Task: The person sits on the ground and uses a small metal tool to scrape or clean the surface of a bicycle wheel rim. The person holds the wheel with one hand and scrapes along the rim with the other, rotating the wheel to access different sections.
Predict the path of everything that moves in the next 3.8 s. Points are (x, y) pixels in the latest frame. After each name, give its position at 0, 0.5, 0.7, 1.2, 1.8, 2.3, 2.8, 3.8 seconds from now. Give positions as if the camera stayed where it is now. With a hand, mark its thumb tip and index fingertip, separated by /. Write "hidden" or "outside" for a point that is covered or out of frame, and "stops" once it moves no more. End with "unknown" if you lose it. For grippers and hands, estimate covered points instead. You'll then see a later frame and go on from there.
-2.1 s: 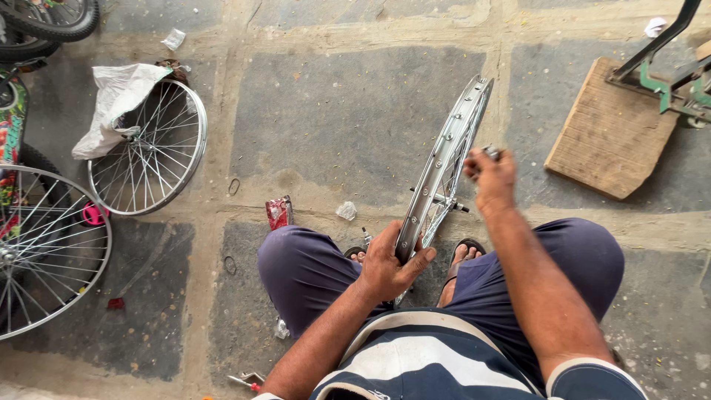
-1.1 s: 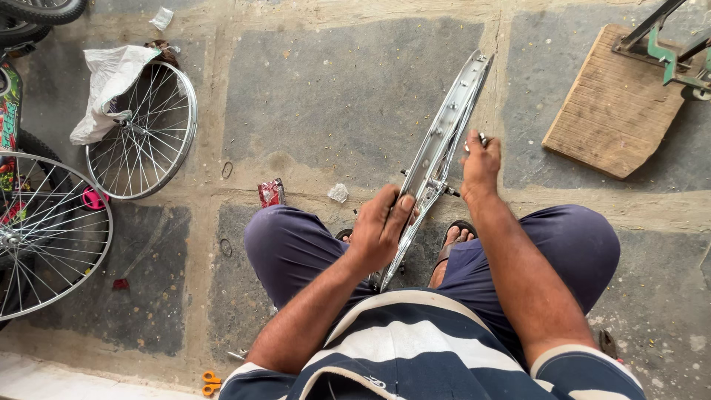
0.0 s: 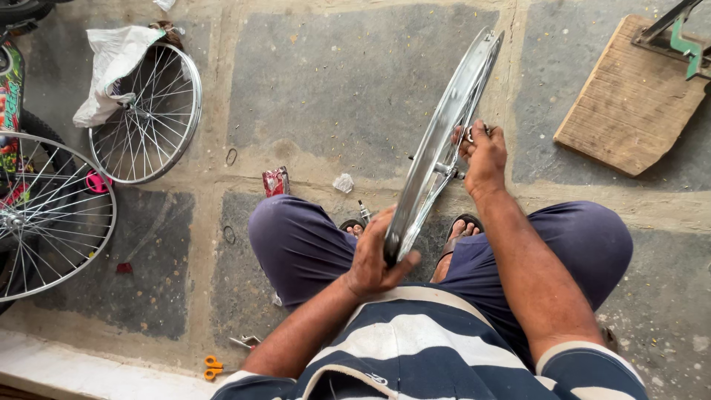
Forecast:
silver spoked bicycle wheel: (443, 150) (436, 155) (442, 149) (423, 161) (421, 163) (430, 162) (424, 160) (423, 161)
small round metal spoke wrench: (475, 133) (467, 141) (470, 137) (459, 143) (455, 146) (456, 152) (453, 153) (434, 166)
left hand: (420, 248)/(401, 207) (418, 214)/(397, 167) (420, 247)/(401, 202) (379, 152)/(392, 157) (385, 156)/(391, 160) (392, 200)/(390, 199) (410, 189)/(393, 134) (391, 157)/(402, 165)
right hand: (479, 122)/(475, 126) (462, 132)/(463, 139) (470, 128)/(469, 135) (452, 136)/(455, 142) (446, 140)/(450, 143) (447, 147)/(448, 150) (445, 149)/(448, 151) (448, 162)/(440, 166)

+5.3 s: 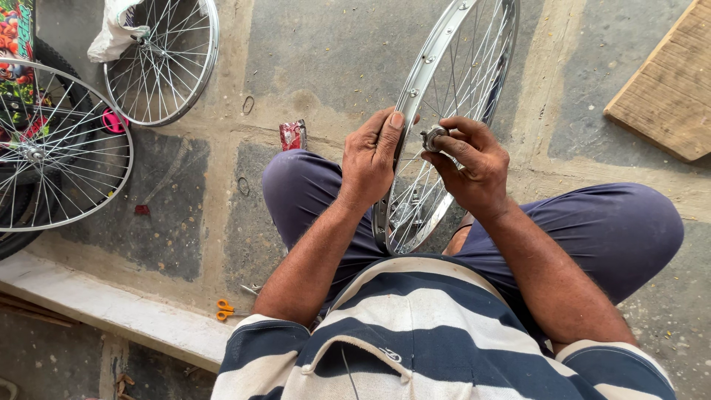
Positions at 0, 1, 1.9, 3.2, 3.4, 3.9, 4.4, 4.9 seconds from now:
left hand: (398, 117)/(413, 115) (394, 118)/(409, 116) (399, 117)/(402, 99) (410, 119)/(412, 97) (407, 117)/(409, 93) (411, 120)/(416, 96) (399, 120)/(412, 98) (390, 126)/(399, 105)
right hand: (423, 155)/(431, 140) (422, 156)/(437, 146) (422, 118)/(406, 115) (420, 137)/(423, 116) (431, 135)/(431, 121) (421, 139)/(430, 114) (422, 147)/(423, 112) (441, 134)/(445, 115)

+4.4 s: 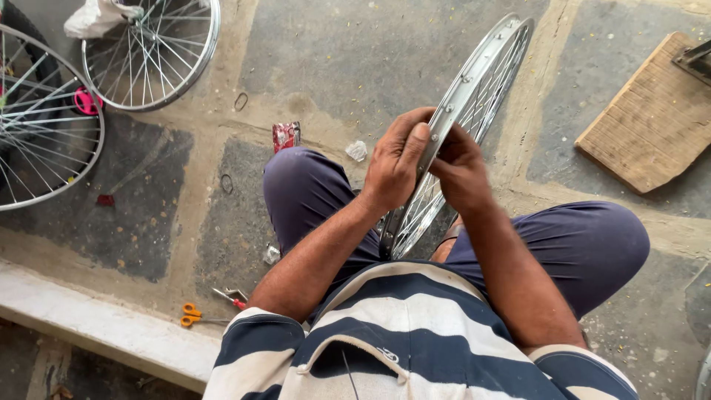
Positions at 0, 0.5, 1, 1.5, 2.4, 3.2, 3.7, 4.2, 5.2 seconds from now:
silver spoked bicycle wheel: (458, 128) (455, 128) (458, 126) (463, 127) (473, 130) (475, 133) (475, 139) (484, 131) (478, 137)
small round metal spoke wrench: hidden hidden hidden (460, 160) hidden (475, 161) (473, 170) (462, 159) (455, 161)
left hand: (421, 130)/(431, 113) (409, 135)/(415, 117) (413, 139)/(417, 119) (420, 140)/(422, 119) (428, 146)/(430, 124) (432, 149)/(433, 127) (478, 136)/(468, 82) (462, 171)/(453, 143) (455, 174)/(445, 147)
right hand: (429, 160)/(433, 129) (450, 150)/(456, 133) (441, 158)/(452, 145) (447, 139)/(465, 129) (443, 166)/(457, 140) (448, 146)/(464, 143) (451, 167)/(459, 153) (476, 144)/(462, 145) (443, 164)/(449, 138)

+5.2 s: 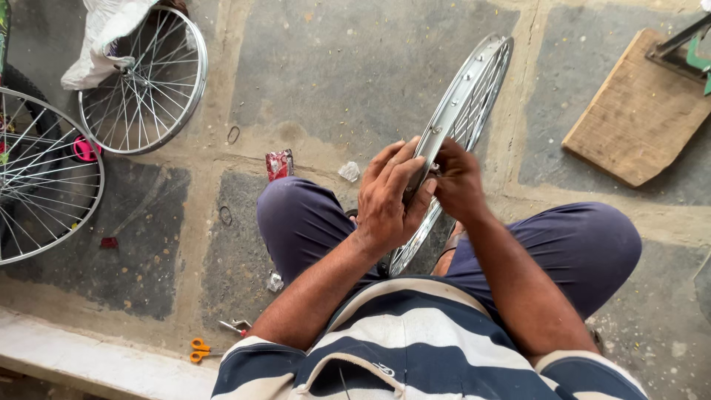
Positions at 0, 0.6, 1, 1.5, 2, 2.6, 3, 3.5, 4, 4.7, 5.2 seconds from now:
silver spoked bicycle wheel: (450, 147) (449, 141) (447, 148) (445, 145) (450, 148) (447, 143) (439, 140) (436, 142) (439, 140) stops
left hand: (432, 183)/(420, 158) (431, 181)/(420, 158) (429, 183)/(418, 160) (427, 182)/(416, 159) (432, 186)/(421, 163) (432, 185)/(420, 161) (430, 187)/(399, 144) (431, 188)/(394, 140) (429, 202)/(392, 148) (435, 201)/(418, 141) (409, 181)/(414, 138)
right hand: (424, 172)/(427, 147) (428, 175)/(435, 162) (422, 172)/(426, 152) (431, 184)/(430, 150) (423, 173)/(430, 158) (429, 176)/(430, 161) (426, 169)/(440, 159) (443, 178)/(445, 163) (433, 167)/(416, 153) (445, 182)/(448, 169) (431, 173)/(437, 156)

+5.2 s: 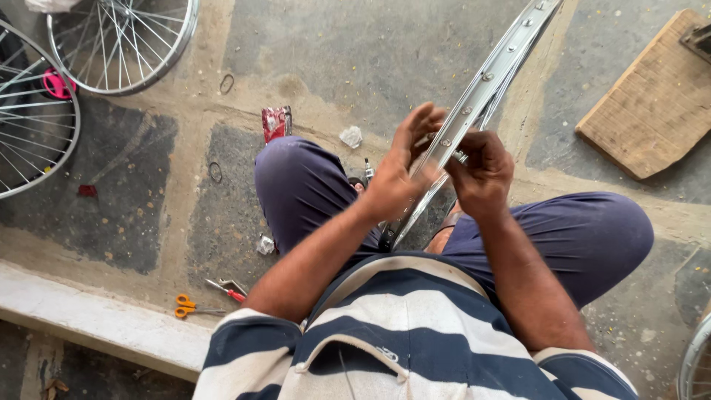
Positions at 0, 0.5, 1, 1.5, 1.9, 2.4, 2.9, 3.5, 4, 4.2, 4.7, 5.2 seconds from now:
silver spoked bicycle wheel: (467, 120) (471, 134) (472, 142) (465, 141) (465, 139) (491, 132) (488, 129) (489, 120) (483, 120) (479, 121) stops
small round metal spoke wrench: (460, 158) (478, 175) (479, 180) (468, 181) (464, 165) hidden hidden hidden hidden hidden hidden hidden
left hand: (428, 160)/(433, 113) (445, 148)/(467, 148) (440, 159)/(462, 150) (426, 154)/(449, 150) (506, 99)/(495, 26) (438, 207)/(454, 138) (479, 193)/(453, 108) (464, 188)/(425, 107) stops
right hand: (448, 153)/(457, 135) (449, 172)/(454, 141) (443, 166)/(455, 140) (434, 179)/(438, 147) (444, 164)/(462, 136) (474, 151)/(480, 126) (457, 149)/(463, 122) (454, 167)/(459, 135) (450, 155)/(462, 151) (443, 161)/(449, 126) (461, 154)/(464, 143) (479, 150)/(474, 133)

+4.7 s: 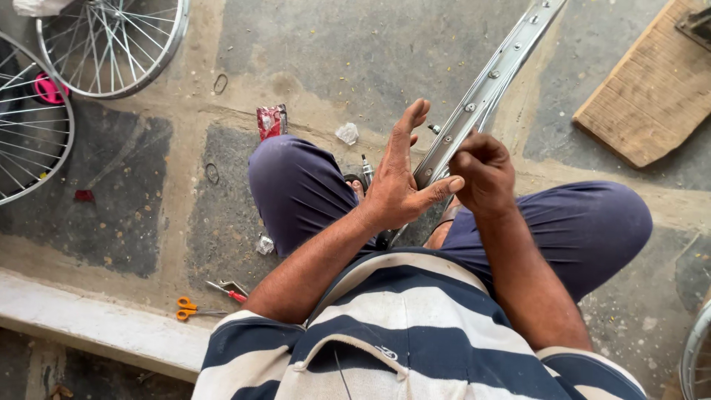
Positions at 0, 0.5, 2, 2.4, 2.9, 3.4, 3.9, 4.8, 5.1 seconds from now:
silver spoked bicycle wheel: (470, 117) (470, 121) (462, 120) (459, 130) (459, 135) (463, 117) (466, 123) (473, 127) (471, 126)
left hand: (457, 186)/(414, 102) (457, 187)/(415, 105) (447, 185)/(403, 108) (445, 186)/(400, 111) (449, 191)/(407, 116) (451, 188)/(412, 113) (454, 194)/(414, 118) stops
right hand: (456, 152)/(458, 141) (474, 148)/(468, 130) (456, 158)/(454, 146) (444, 151)/(446, 138) (434, 156)/(445, 134) (453, 152)/(464, 143) (439, 152)/(436, 128) (440, 161)/(439, 140) (450, 163)/(432, 139)

